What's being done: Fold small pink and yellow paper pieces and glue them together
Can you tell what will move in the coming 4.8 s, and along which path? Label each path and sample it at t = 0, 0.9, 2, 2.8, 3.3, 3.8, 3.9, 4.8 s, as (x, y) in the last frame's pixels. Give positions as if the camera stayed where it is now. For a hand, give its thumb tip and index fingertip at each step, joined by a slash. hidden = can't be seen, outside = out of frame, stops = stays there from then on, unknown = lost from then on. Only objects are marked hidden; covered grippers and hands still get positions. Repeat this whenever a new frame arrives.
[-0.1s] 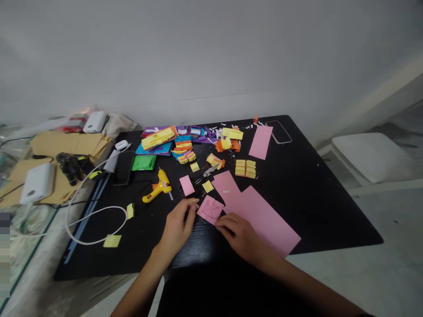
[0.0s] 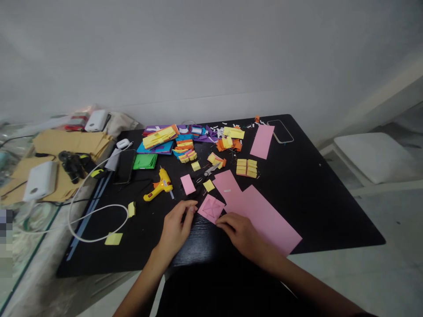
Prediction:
yellow hot glue gun: (161, 185) (161, 185) (161, 185) (163, 183) (164, 183) (168, 201) (174, 206) (187, 204)
left hand: (193, 208)/(197, 204) (201, 220)/(209, 214) (204, 221)/(210, 212) (161, 200)/(162, 185) (162, 191)/(160, 183) (170, 207)/(169, 204) (176, 213)/(173, 214) (190, 210)/(182, 219)
right hand: (220, 223)/(214, 226) (217, 219)/(208, 208) (215, 218)/(205, 207) (218, 221)/(203, 209) (208, 222)/(203, 208) (208, 220)/(204, 208) stops

